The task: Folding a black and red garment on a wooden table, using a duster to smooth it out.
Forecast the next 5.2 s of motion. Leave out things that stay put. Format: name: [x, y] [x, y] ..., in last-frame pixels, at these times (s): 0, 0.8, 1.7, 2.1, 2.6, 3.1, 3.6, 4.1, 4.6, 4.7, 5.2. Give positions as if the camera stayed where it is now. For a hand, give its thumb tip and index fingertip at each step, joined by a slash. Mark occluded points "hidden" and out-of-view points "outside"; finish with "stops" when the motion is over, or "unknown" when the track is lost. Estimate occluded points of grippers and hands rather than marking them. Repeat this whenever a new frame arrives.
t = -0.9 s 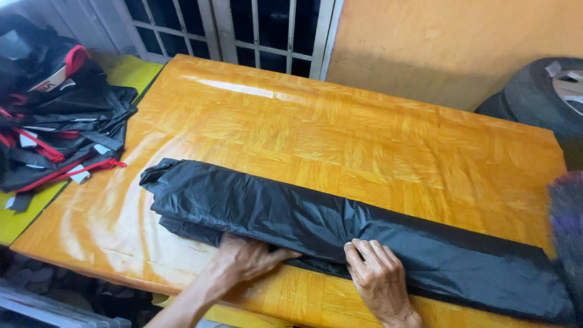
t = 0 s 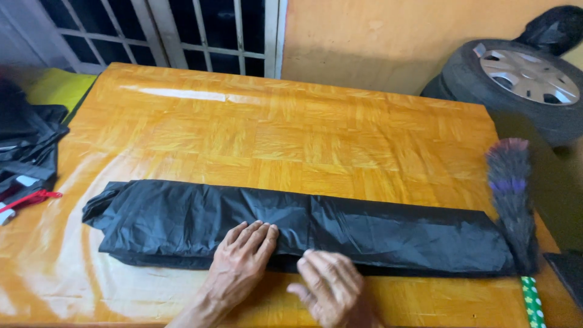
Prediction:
folded black garment: [296, 228] [279, 226] [297, 232] [280, 225] [285, 232] [303, 234] [316, 231] [327, 234] [323, 233] [325, 233] [279, 227]
left hand: [266, 245]/[275, 228] [260, 239]/[272, 234] [311, 241]/[306, 202] [313, 252]/[303, 198] [317, 252]/[302, 197] [263, 237]/[232, 189] [255, 233]/[219, 188] [217, 227]/[199, 190] [201, 231]/[182, 188] [200, 230]/[182, 188] [133, 211]/[127, 179]
right hand: [289, 285]/[299, 261] [393, 269]/[405, 277] [300, 233]/[310, 199] [350, 229]/[372, 196] [416, 221]/[446, 201] [417, 223]/[446, 204] [384, 225]/[400, 194] [244, 246]/[243, 202] [238, 246]/[241, 200] [218, 243]/[224, 200] [145, 218]/[147, 191]

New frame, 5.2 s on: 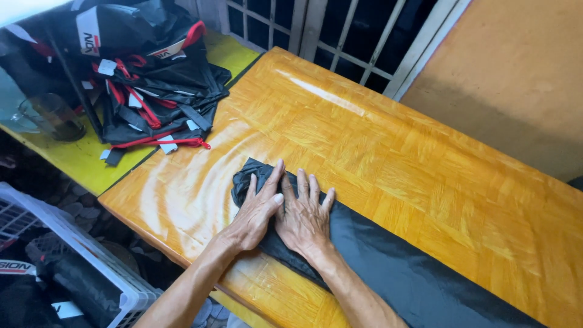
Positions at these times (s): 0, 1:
folded black garment: [405, 278] [378, 259]
left hand: [278, 194]/[280, 162] [260, 158]/[249, 143]
right hand: [277, 202]/[284, 177] [253, 209]/[277, 170]

